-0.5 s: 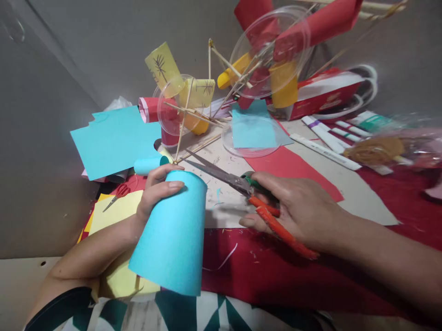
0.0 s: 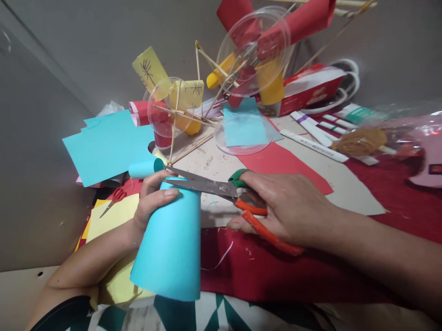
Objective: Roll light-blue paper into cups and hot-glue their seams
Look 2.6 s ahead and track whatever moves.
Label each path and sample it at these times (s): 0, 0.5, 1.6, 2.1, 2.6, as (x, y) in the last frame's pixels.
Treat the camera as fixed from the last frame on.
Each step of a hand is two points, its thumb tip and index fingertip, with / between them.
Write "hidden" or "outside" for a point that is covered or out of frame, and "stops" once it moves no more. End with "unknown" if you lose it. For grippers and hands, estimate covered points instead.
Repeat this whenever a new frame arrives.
light-blue paper cup: hidden (173, 240) (172, 241) (158, 204) (148, 177)
large scissors with orange and green handles: (236, 194) (239, 194) (244, 194) (248, 184) (247, 180)
right hand: (224, 214)/(241, 197) (228, 215)/(247, 197) (233, 212)/(252, 197) (231, 207)/(258, 197) (231, 204)/(248, 196)

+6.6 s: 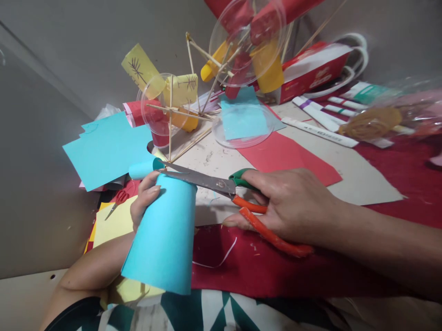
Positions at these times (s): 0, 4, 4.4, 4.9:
large scissors with orange and green handles: (235, 190) (241, 183) (242, 183) (243, 171)
right hand: (220, 212)/(246, 197) (227, 206)/(262, 194) (230, 204)/(264, 193) (229, 198)/(255, 183)

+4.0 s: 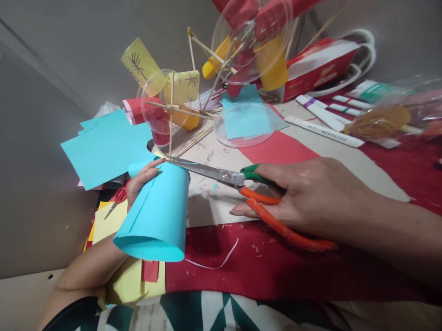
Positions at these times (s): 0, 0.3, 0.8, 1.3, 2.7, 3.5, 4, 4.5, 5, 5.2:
light-blue paper cup: hidden hidden (142, 173) (158, 164) (204, 171) (172, 174) (172, 173) (175, 181) (168, 171) (188, 188)
large scissors with orange and green handles: (243, 183) (244, 183) (245, 171) hidden (244, 174) (246, 177) (255, 181) (240, 185) (268, 173) hidden
right hand: (229, 207)/(265, 194) (232, 205)/(267, 193) (231, 199)/(257, 183) unknown

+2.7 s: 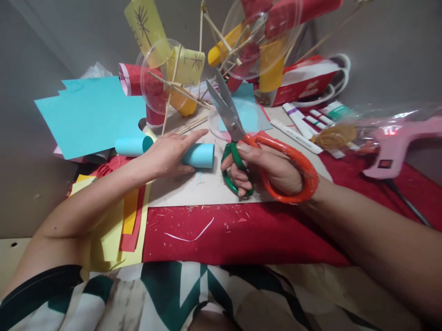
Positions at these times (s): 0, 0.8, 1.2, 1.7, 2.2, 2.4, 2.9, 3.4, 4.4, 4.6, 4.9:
light-blue paper cup: (193, 155) (163, 152) (163, 151) (165, 160) (164, 142) (182, 160) (181, 149) (167, 147) (206, 118) (189, 133) (183, 143)
large scissors with orange and green handles: (242, 141) (240, 147) (245, 154) (226, 166) (258, 147) (307, 141) (249, 143) (224, 173) (222, 189) stops
left hand: (193, 173)/(207, 131) (158, 167)/(137, 125) (166, 157)/(151, 163) (171, 168)/(147, 167) (177, 164)/(165, 167) (195, 186)/(181, 184) (188, 145)/(170, 146) (162, 144)/(158, 138) (191, 162)/(111, 57) unknown
right hand: (233, 143)/(228, 168) (225, 150)/(224, 169) (223, 157)/(224, 172) (214, 173)/(234, 172) (215, 158)/(231, 158) (228, 147)/(229, 152) (221, 154)/(228, 156) (229, 179)/(232, 171) (216, 107)/(209, 115) (203, 120)/(186, 128) (214, 113)/(169, 137)

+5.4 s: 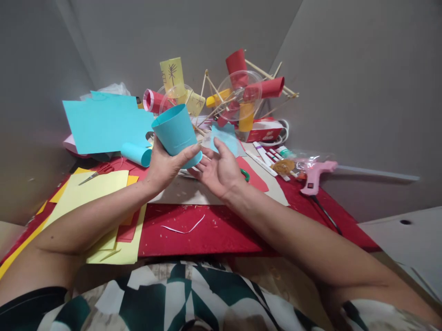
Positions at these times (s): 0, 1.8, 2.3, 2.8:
light-blue paper cup: (178, 136) (169, 183) (184, 228) (193, 221)
large scissors with orange and green handles: (220, 182) hidden (197, 174) hidden
left hand: (203, 145)/(178, 132) (186, 194)/(174, 162) (182, 220)/(188, 208) (183, 225)/(197, 210)

